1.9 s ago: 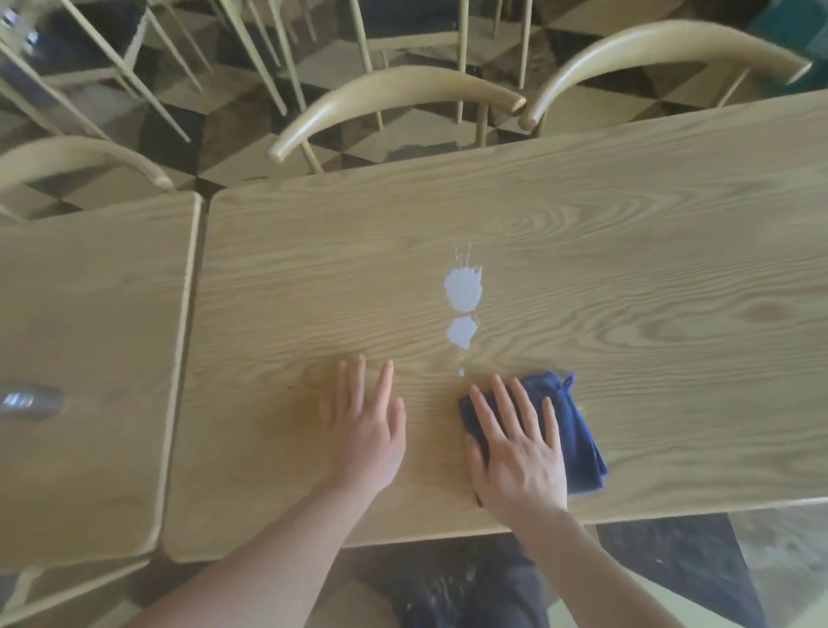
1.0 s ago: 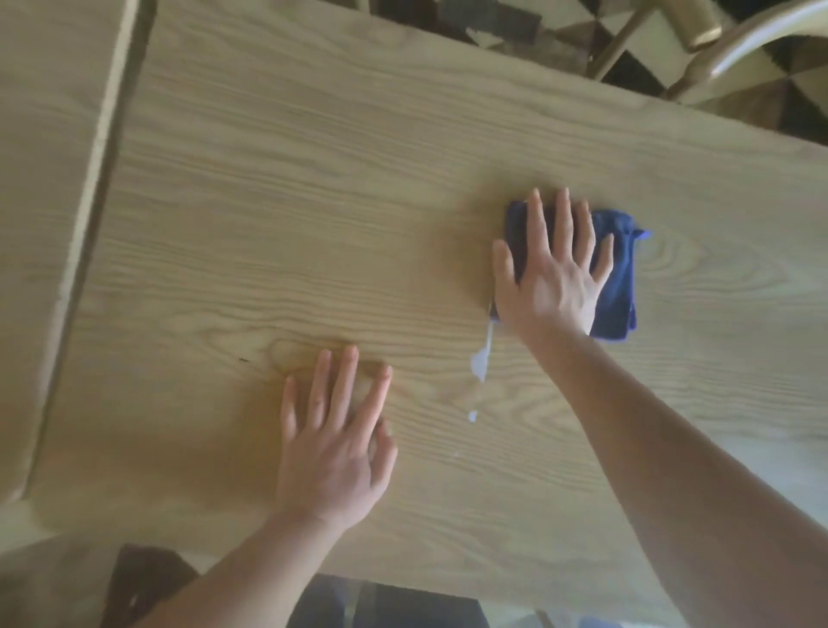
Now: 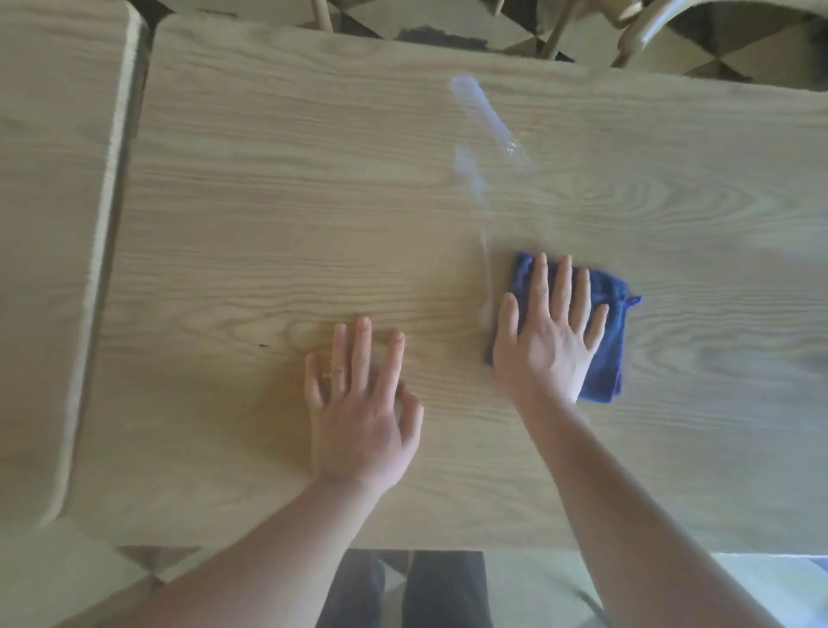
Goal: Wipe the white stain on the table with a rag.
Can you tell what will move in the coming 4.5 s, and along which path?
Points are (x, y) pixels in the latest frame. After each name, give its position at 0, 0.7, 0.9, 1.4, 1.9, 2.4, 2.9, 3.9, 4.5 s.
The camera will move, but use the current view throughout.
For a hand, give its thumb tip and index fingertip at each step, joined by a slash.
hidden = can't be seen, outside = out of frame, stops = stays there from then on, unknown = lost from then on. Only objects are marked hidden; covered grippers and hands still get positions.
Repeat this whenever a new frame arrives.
blue rag: (561, 326) (581, 381) (580, 252) (456, 106) (541, 203) (501, 498) (579, 253) (621, 213) (518, 238)
right hand: (513, 302)/(545, 263) (538, 354)/(566, 313) (541, 223)/(574, 187) (405, 87)/(425, 47) (500, 191)/(516, 146) (448, 494)/(470, 438) (542, 228)/(570, 191) (580, 197)/(606, 161) (466, 228)/(501, 181)

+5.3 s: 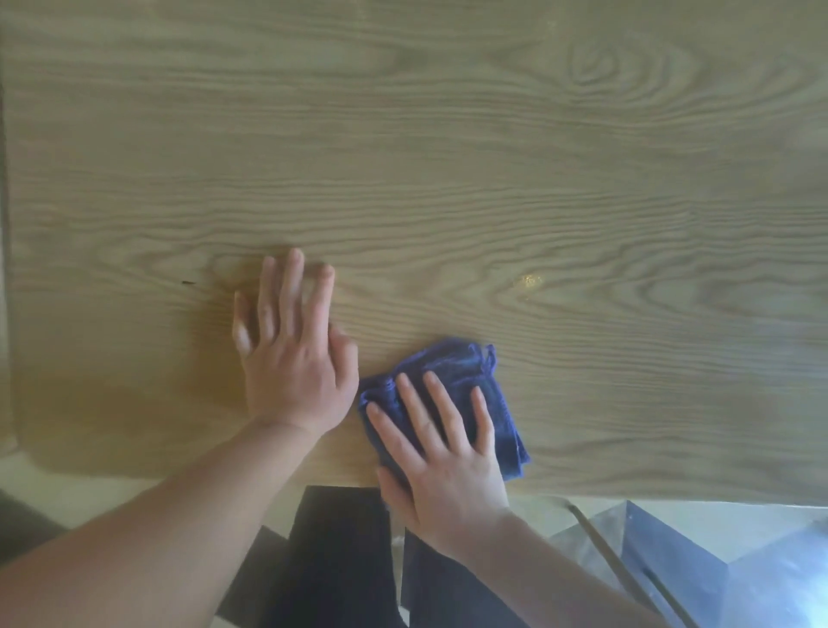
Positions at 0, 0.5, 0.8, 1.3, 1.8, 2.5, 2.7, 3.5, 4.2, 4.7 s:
blue rag: (444, 414) (442, 419) (446, 425) (628, 422) outside outside outside outside outside outside
left hand: (331, 331)/(317, 268) (334, 332)/(320, 269) (332, 334)/(321, 272) (462, 432)/(453, 372) (772, 453)/(777, 382) outside outside outside outside outside/(827, 419)
right hand: (390, 457)/(382, 397) (388, 448)/(380, 388) (393, 447)/(392, 389) (566, 427)/(578, 369) (789, 438)/(809, 378) outside outside outside outside outside

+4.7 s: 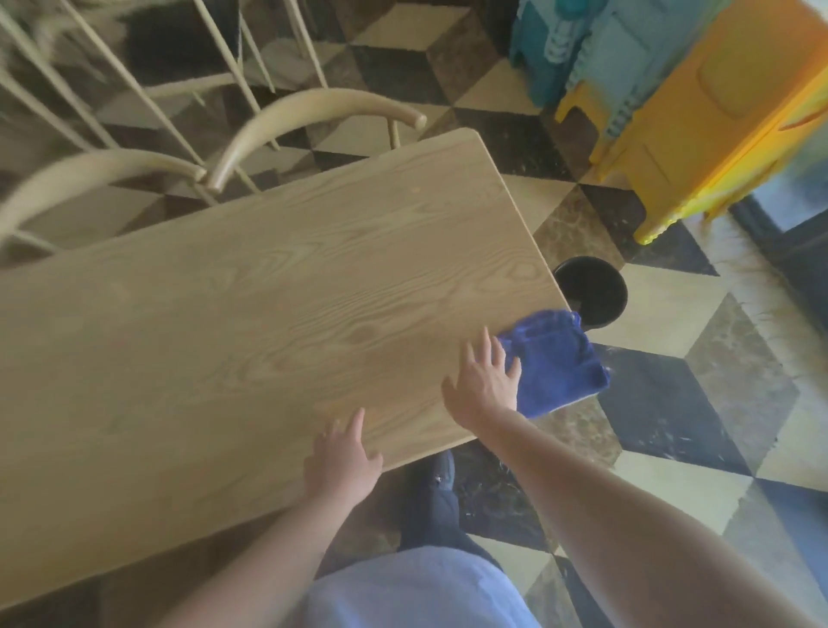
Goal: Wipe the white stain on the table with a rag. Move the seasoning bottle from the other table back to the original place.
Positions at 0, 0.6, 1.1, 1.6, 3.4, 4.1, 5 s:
left hand: (377, 450)/(360, 407) outside outside outside outside outside outside
right hand: (449, 377)/(467, 340) (257, 620)/(263, 580) outside outside outside outside outside

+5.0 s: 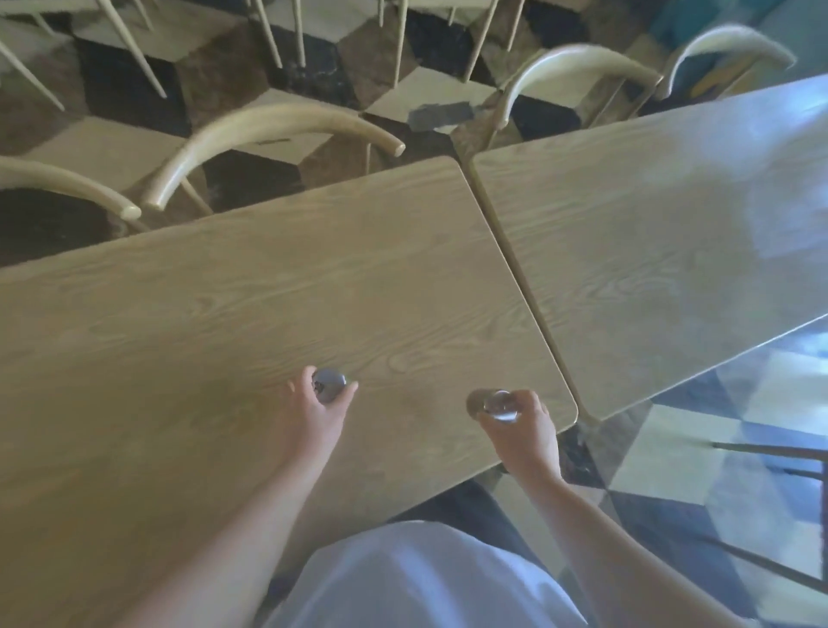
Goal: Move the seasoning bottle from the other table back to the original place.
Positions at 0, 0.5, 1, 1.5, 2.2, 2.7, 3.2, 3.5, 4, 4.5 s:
seasoning shaker with metal lid: (329, 386) (354, 385) (488, 402) (750, 437) outside (818, 318) (773, 297) (763, 266) (740, 216) (741, 207)
seasoning shaker with metal lid: (493, 405) (524, 438) (687, 486) (808, 509) outside outside outside outside (795, 195) (795, 186)
left hand: (354, 388)/(319, 375) (381, 390)/(354, 387) (508, 414)/(483, 397) (775, 459)/(755, 420) outside outside/(819, 311) (787, 300)/(774, 290) (778, 270)/(767, 261) (762, 213)/(736, 216) (761, 204)/(739, 206)
right hand: (477, 411)/(499, 402) (514, 445)/(532, 427) (683, 492)/(697, 481) (809, 510)/(819, 519) outside outside outside outside (802, 198)/(800, 187) (801, 189)/(802, 169)

